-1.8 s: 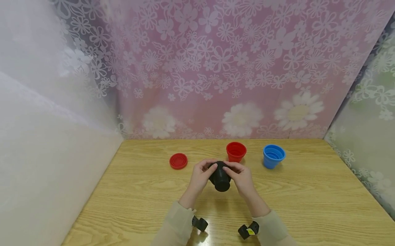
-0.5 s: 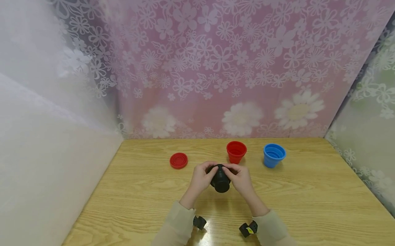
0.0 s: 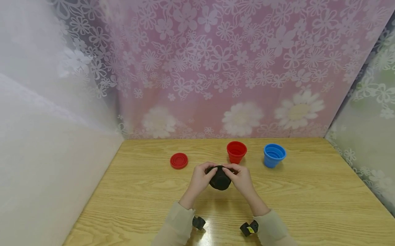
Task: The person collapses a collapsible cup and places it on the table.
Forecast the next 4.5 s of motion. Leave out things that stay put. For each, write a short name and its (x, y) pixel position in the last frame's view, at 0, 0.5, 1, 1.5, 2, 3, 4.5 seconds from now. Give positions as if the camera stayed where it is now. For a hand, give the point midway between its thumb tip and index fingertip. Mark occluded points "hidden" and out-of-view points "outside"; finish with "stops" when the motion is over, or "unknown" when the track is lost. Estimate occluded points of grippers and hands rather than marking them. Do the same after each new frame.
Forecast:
black collapsible cup: (220, 178) (221, 175) (222, 170) stops
right hand: (226, 167) (228, 163) (229, 158) (231, 157) (231, 159) stops

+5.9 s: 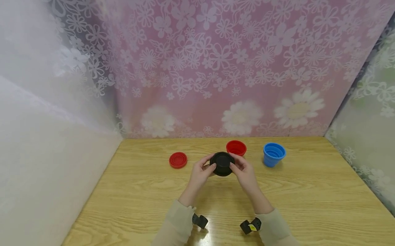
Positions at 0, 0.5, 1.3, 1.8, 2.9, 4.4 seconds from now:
left hand: (220, 159) (218, 158) (214, 156) (215, 161) (213, 154) (213, 155)

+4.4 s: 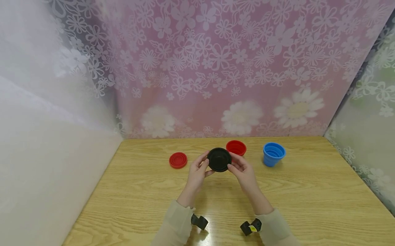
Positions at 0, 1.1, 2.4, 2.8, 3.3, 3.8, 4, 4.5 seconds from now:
black collapsible cup: (219, 159) (222, 167) (220, 173) (220, 173) (219, 173) (219, 173) (219, 173) (217, 169)
left hand: (213, 155) (220, 159) (222, 163) (222, 163) (222, 163) (222, 162) (221, 162) (217, 158)
right hand: (232, 159) (230, 158) (227, 164) (227, 164) (226, 165) (227, 164) stops

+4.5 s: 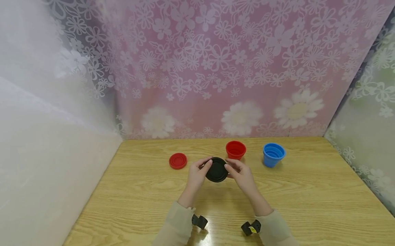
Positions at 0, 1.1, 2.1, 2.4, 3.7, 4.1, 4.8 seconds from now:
black collapsible cup: (217, 169) (218, 165) (218, 163) (219, 164) (218, 165) (210, 157) (204, 156)
left hand: (217, 159) (213, 161) (213, 160) (213, 160) (212, 161) (206, 154) (202, 155)
right hand: (229, 163) (231, 163) (233, 161) (234, 161) (232, 160) (224, 154) (217, 153)

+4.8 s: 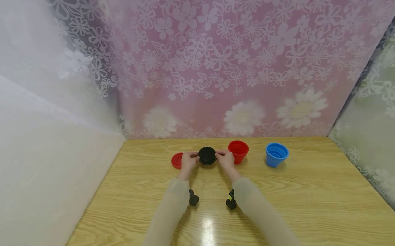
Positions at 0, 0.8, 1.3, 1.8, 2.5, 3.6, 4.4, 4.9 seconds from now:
red collapsible cup: (238, 151) (238, 151) (238, 151) (238, 151) (238, 151) (238, 152) (236, 153) (229, 159)
left hand: (204, 155) (204, 156) (203, 158) (202, 156) (216, 157) (235, 150) (233, 152) (225, 157)
right hand: (219, 153) (217, 155) (217, 156) (218, 157) (232, 162) (252, 152) (249, 153) (242, 157)

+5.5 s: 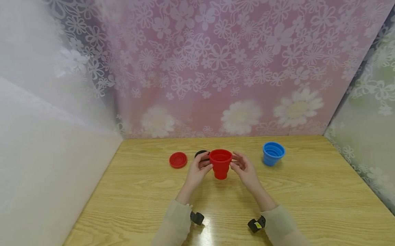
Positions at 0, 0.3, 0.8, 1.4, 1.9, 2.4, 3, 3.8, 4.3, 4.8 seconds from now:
red collapsible cup: (220, 163) (219, 164) (220, 169) (220, 169) (221, 171) (222, 174) (220, 172) (223, 167) (223, 166) (218, 163)
right hand: (235, 158) (233, 158) (233, 158) (233, 160) (232, 160) (230, 164) (229, 163) (232, 162) stops

